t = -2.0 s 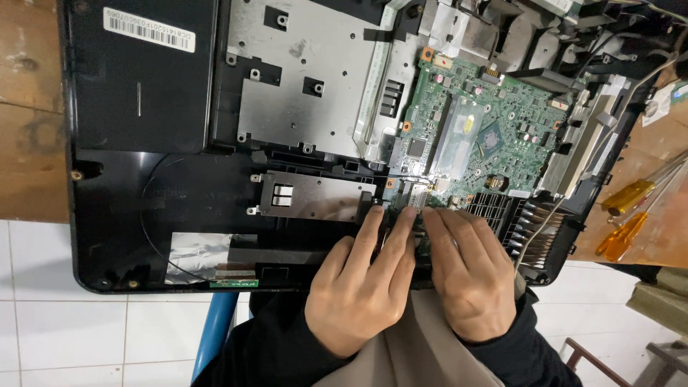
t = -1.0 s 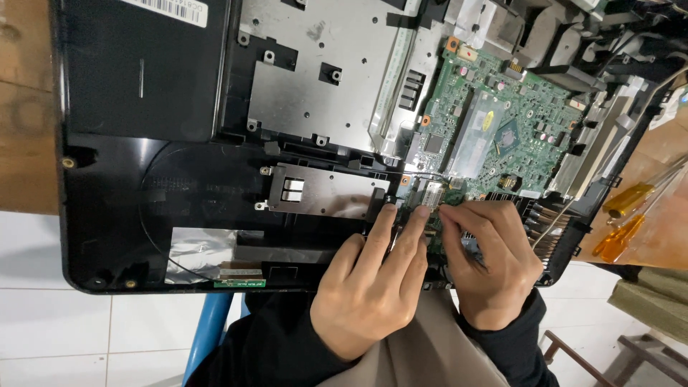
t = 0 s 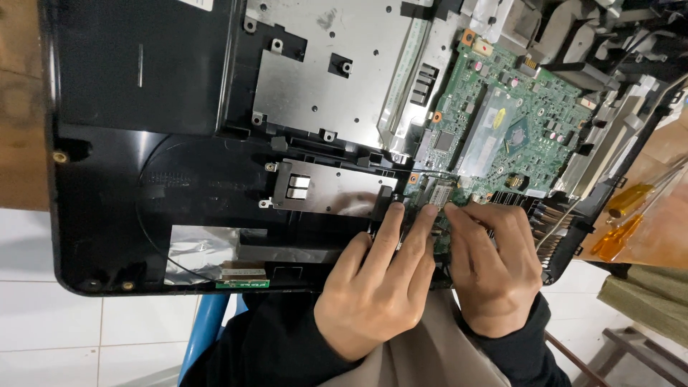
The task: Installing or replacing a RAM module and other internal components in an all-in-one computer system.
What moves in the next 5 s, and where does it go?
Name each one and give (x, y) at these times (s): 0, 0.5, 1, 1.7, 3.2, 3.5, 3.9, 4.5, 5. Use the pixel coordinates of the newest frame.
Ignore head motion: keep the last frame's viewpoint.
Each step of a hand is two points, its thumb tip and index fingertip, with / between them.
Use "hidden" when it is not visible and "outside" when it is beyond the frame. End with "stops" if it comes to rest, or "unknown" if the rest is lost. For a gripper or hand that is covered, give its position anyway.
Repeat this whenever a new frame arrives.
thin black antenna wire: (433, 172) (433, 172) (433, 172) (440, 172) (460, 174) (461, 175) (452, 176) (456, 181) (460, 186)
left hand: (427, 248)/(422, 247) (426, 248)/(419, 249) (432, 245)/(425, 246) (436, 248)/(436, 243) (440, 175)/(449, 191) (442, 177)/(450, 194) (436, 172)/(450, 179) (434, 170)/(445, 187) (442, 181)/(450, 199)
right hand: (458, 212)/(450, 210) (455, 216)/(452, 218) (454, 219)/(450, 207) (463, 189)/(475, 179) (471, 189)/(463, 191) (471, 192)/(464, 190) (464, 186)/(463, 187) (478, 184)/(471, 190) (468, 194)/(468, 185)

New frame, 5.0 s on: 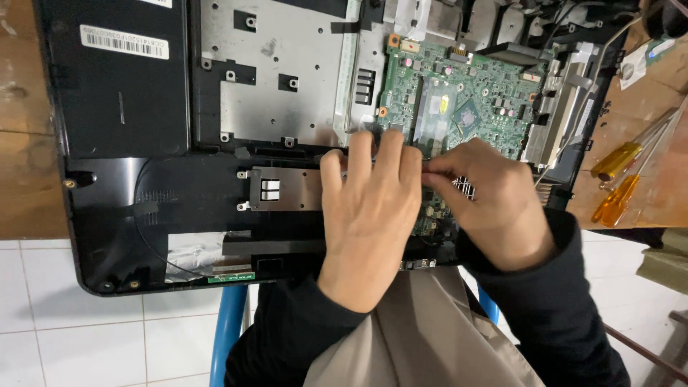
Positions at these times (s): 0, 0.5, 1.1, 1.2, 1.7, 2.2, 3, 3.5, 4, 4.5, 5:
thin black antenna wire: (423, 170) (422, 167) (422, 180) (416, 179) (405, 172) (406, 173) hidden hidden hidden hidden hidden
left hand: (394, 165)/(403, 180) (394, 178)/(407, 171) (386, 189)/(403, 185) (382, 184)/(399, 185) (374, 171)/(394, 171) (382, 160)/(396, 171) (379, 166)/(397, 175) (379, 165)/(397, 176) (384, 171)/(396, 180) (372, 178)/(398, 178) (365, 178)/(396, 178)
right hand: (431, 176)/(430, 167) (429, 179)/(430, 176) (442, 194)/(433, 182) (426, 186)/(429, 172) (407, 174)/(408, 167) (412, 172)/(411, 167) (418, 166)/(414, 162) (418, 163)/(416, 164) (422, 164)/(417, 159) (422, 164)/(429, 165) (432, 164)/(446, 164)

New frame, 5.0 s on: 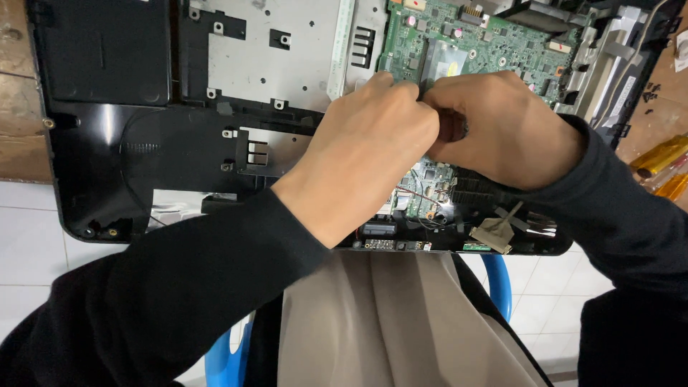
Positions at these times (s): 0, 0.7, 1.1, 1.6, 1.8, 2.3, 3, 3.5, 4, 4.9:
left hand: (366, 149)/(397, 150) (386, 138)/(401, 150) (376, 146)/(394, 150) (387, 164)/(390, 175) (415, 192)/(415, 156) (413, 169)/(422, 159) (414, 169)/(431, 151) (419, 187)/(428, 169) (423, 183)/(431, 167) (391, 219)/(413, 192)
right hand: (439, 138)/(454, 138) (451, 135)/(439, 136) (444, 130)/(439, 134) (438, 137)/(455, 128) (569, 114)/(576, 115) (487, 264)/(519, 239) (490, 252)/(526, 252) (492, 250)/(515, 253) (491, 250)/(512, 254) (609, 271)/(608, 257)

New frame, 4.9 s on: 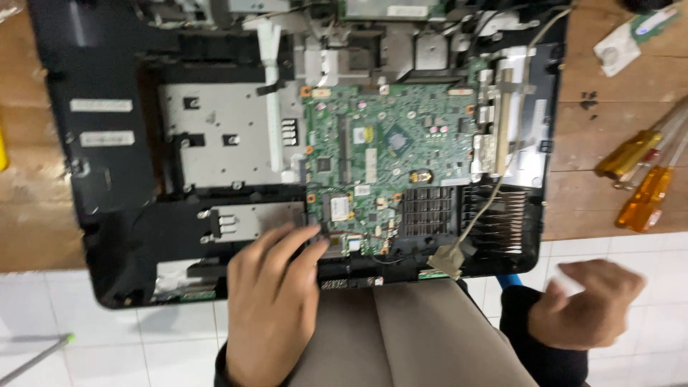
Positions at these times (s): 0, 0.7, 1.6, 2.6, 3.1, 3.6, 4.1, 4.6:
silver coin cell battery: (609, 56) (609, 56) (609, 56) (610, 57) (624, 57) (646, 76) (553, 168) (491, 208)
left hand: (311, 268)/(327, 243) (361, 281)/(340, 252) unknown
right hand: (556, 287)/(564, 272) (660, 173)/(657, 177) (669, 52)/(676, 42) (618, 52)/(640, 40) (633, 51)/(648, 50) (675, 74)/(672, 66) (575, 168)/(570, 148) (510, 215)/(504, 196)

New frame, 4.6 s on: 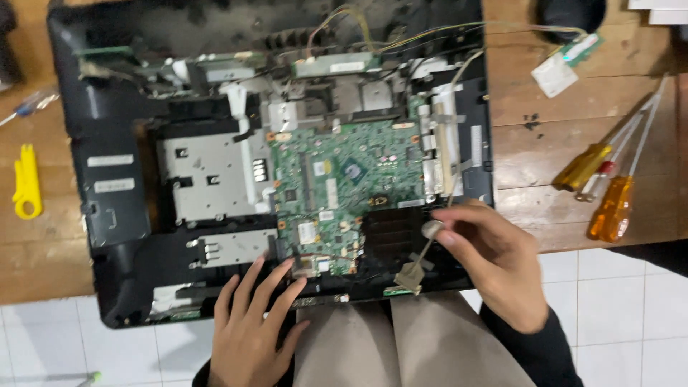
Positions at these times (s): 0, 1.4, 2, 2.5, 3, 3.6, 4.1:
silver coin cell battery: (431, 229) (383, 201) (382, 207) (382, 204) (384, 208) (391, 214) (390, 210)
left hand: (306, 319)/(303, 280) (352, 220)/(362, 202) (356, 224)/(362, 204) (358, 227)/(365, 204) (357, 232)/(364, 210) (355, 230)/(362, 205) (352, 225)/(359, 201)
right hand: (441, 234)/(435, 217) (384, 208)/(386, 200) (385, 206)/(386, 200) (386, 201)/(385, 204) (389, 206)/(393, 212) (397, 206)/(400, 207) (395, 201)/(406, 197)

